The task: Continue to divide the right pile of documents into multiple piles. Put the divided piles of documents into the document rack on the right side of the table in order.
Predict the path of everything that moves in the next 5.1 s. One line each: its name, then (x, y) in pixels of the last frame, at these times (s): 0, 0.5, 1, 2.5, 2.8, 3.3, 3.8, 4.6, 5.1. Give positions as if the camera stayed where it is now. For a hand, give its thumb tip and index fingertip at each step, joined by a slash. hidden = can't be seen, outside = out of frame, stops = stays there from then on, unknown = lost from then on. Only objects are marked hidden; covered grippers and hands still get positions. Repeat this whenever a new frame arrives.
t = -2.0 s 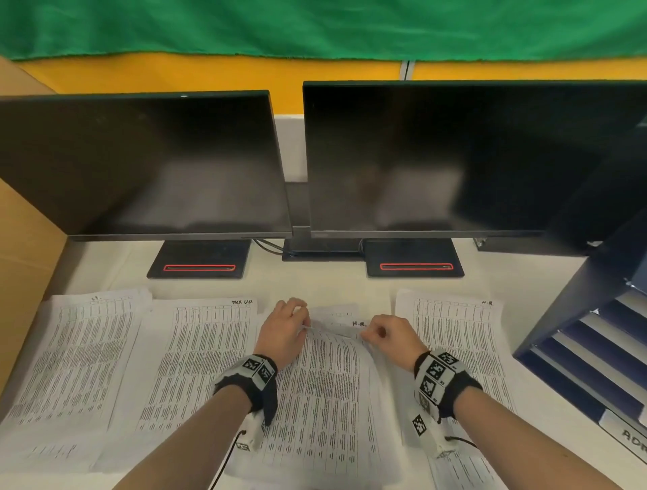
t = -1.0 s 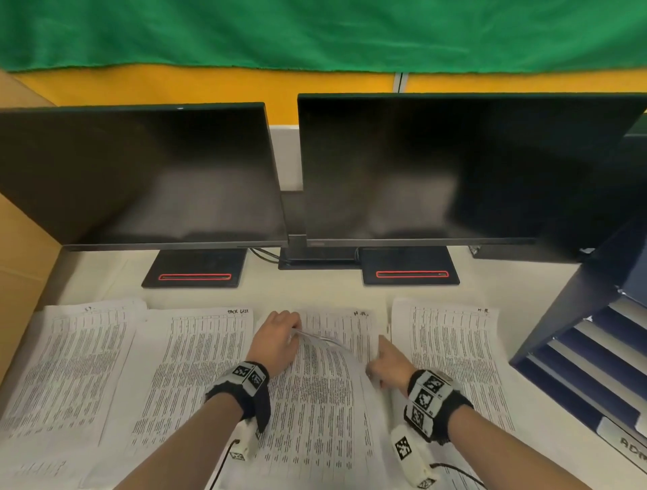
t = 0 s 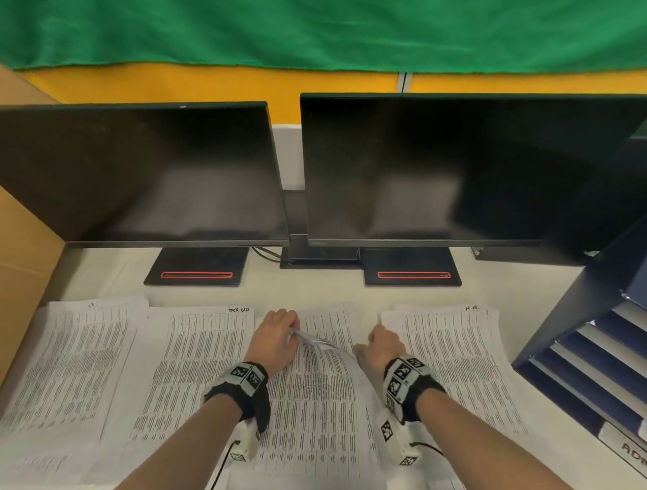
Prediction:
paper stack marked Admin: (315, 406) (314, 408) (323, 390) (335, 365) (334, 324) (328, 243) (326, 264) (569, 450) (584, 487)
left hand: (295, 334)/(296, 331) (297, 336)/(299, 333) (316, 319)/(315, 316) (297, 278)/(298, 283) (274, 244)/(269, 231) (281, 261)/(279, 250) (284, 272)/(284, 259) (506, 403)/(524, 379) (541, 470)/(558, 460)
right hand: (356, 345)/(370, 338) (363, 363)/(370, 341) (371, 352)/(366, 355) (379, 336)/(374, 317) (382, 301)/(379, 285) (362, 250)/(370, 244) (358, 269)/(362, 260) outside/(620, 476) outside

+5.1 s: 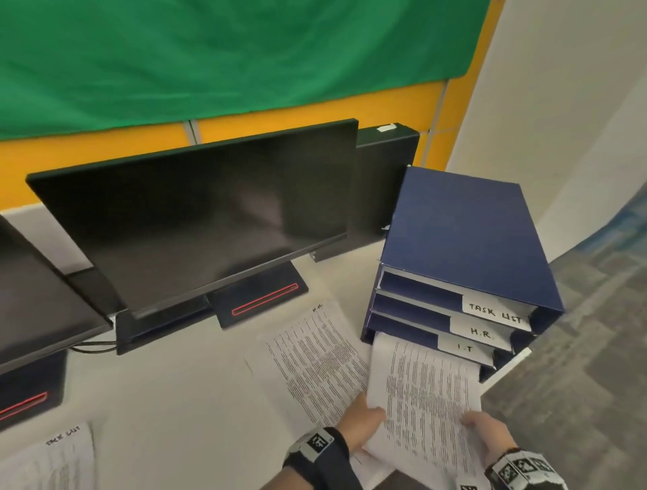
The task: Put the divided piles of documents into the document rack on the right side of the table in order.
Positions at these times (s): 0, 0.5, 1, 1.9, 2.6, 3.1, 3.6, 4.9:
paper stack marked Admin: (425, 406) (432, 372) hidden hidden hidden hidden hidden hidden
paper stack marked H.R.: (315, 376) (315, 376) (337, 377) (316, 349) (293, 312) (290, 318) (277, 334) (438, 383)
left hand: (387, 416)/(396, 400) (385, 369)/(385, 353) (313, 337)/(317, 325) (258, 300)/(235, 286) (255, 310)/(231, 300) (243, 305)/(228, 300) (208, 279)/(205, 283) (378, 374)/(383, 351)
right hand: (458, 428)/(461, 431) (444, 405)/(429, 406) (423, 358)/(412, 343) (341, 337)/(333, 331) (316, 293)/(324, 285) (317, 297)/(311, 294) (306, 314)/(298, 313) (474, 356)/(469, 352)

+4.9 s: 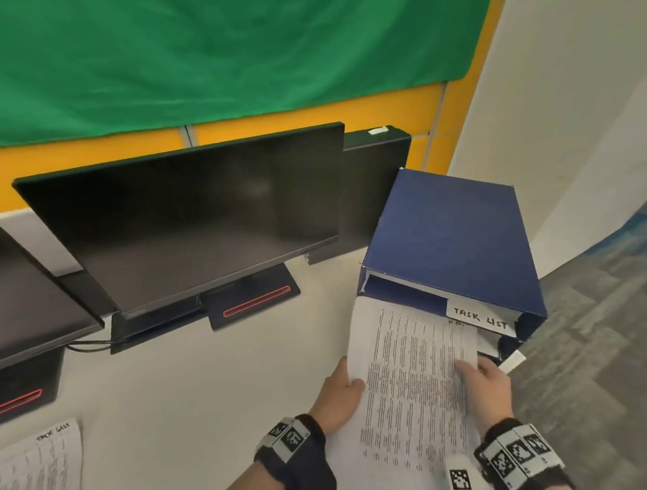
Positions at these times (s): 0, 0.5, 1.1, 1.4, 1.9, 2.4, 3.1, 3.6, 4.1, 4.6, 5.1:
paper stack marked H.R.: (412, 389) (438, 364) hidden hidden hidden hidden hidden hidden hidden hidden hidden
paper stack marked Task List: (42, 463) (42, 463) (42, 463) outside (178, 445) (201, 435) (161, 357) (177, 352) (287, 382) (414, 386) (426, 341)
left hand: (359, 378)/(367, 355) (383, 319)/(394, 314) (219, 376)/(224, 373) (82, 482)/outside (192, 410)/(191, 417) (173, 435)/(169, 439) (160, 356)/(139, 345) (170, 359)/(162, 346) (250, 380)/(260, 364) (364, 365)/(373, 348) (376, 332)/(385, 318)
right hand: (459, 362)/(455, 358) (441, 421)/(428, 422) (391, 318)/(391, 307) (287, 390)/(273, 390) (258, 399)/(258, 388) (262, 397)/(264, 397) (247, 320)/(246, 310) (251, 332)/(252, 317) (347, 376)/(339, 360) (476, 382)/(468, 370) (448, 376)/(424, 378)

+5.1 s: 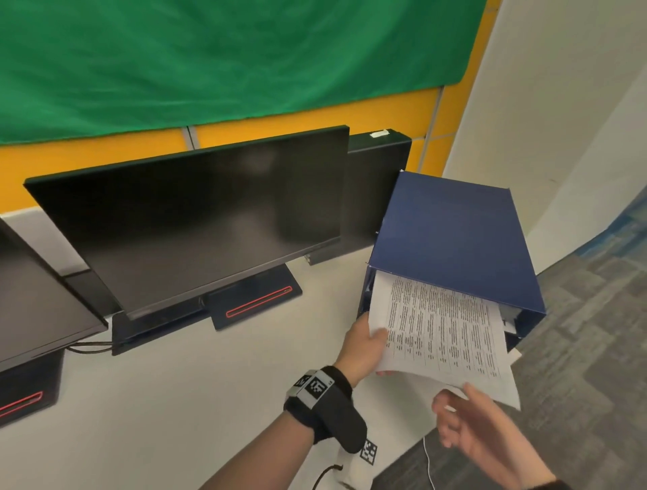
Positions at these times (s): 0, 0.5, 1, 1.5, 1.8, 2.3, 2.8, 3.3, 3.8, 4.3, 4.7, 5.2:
paper stack marked I.T.: outside outside outside outside outside (69, 459) (1, 404) outside (23, 383) (77, 376) (274, 420) (403, 432)
left hand: (382, 330)/(391, 316) (314, 319)/(324, 324) outside outside (119, 436)/(114, 450) (83, 463)/(53, 481) (75, 405)/(68, 396) (86, 364)/(60, 354) (94, 369)/(78, 365) (112, 382)/(110, 368) (246, 403)/(253, 382) (347, 405)/(361, 389)
right hand: (456, 371)/(431, 373) (435, 291)/(435, 281) (247, 399)/(235, 403) (179, 432)/(167, 442) (188, 415)/(178, 422) (179, 407)/(194, 400) (194, 359)/(193, 355) (191, 302)/(187, 298) (185, 327)/(188, 308) (205, 338)/(197, 319) (342, 389)/(338, 378) (457, 427)/(449, 433)

